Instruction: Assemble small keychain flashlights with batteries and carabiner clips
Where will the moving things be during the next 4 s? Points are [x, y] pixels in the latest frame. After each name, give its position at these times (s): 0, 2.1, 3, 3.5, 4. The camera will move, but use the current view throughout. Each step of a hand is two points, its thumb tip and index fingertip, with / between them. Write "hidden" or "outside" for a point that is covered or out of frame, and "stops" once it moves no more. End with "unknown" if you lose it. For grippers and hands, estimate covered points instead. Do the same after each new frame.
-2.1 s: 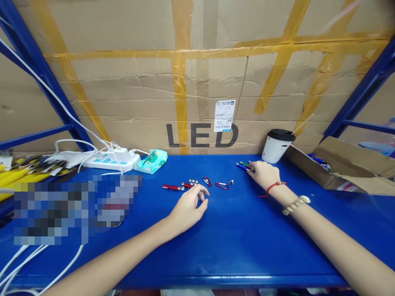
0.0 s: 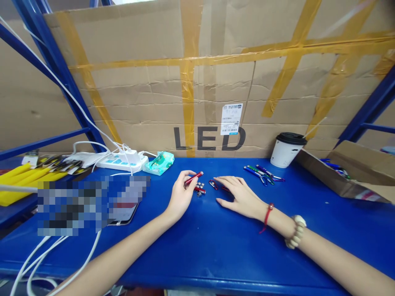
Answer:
red flashlight body: [194, 178] [185, 179] [184, 174] [189, 179] [193, 178]
red carabiner clip: [212, 184] [218, 192] [223, 190] stops
left hand: [197, 177]/[195, 175] [192, 179]/[190, 179] [190, 173]/[190, 179] [190, 168]/[194, 181] [198, 172]/[202, 180]
right hand: [218, 198]/[213, 180] [221, 195]/[218, 194] [225, 188]/[223, 187] [229, 183]/[227, 182] [222, 201]/[218, 195]

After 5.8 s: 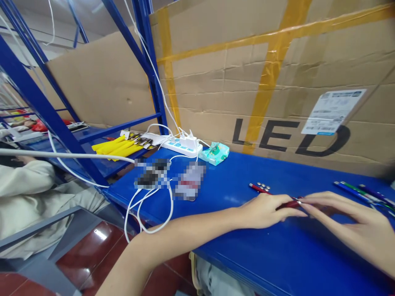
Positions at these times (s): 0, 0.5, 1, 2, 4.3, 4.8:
red flashlight body: [289, 205] [281, 195] [270, 193] hidden [274, 203] [268, 218]
left hand: [308, 216]/[295, 218] [295, 200]/[282, 210] [277, 193]/[275, 195] [278, 196]/[278, 198] unknown

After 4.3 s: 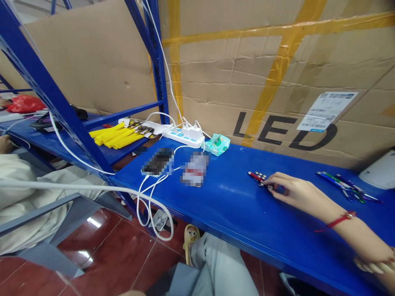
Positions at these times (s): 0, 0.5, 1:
red flashlight body: [272, 188] [266, 200] [245, 203]
right hand: [271, 188]/[263, 186] [273, 201]/[262, 198] [254, 201]/[248, 193]

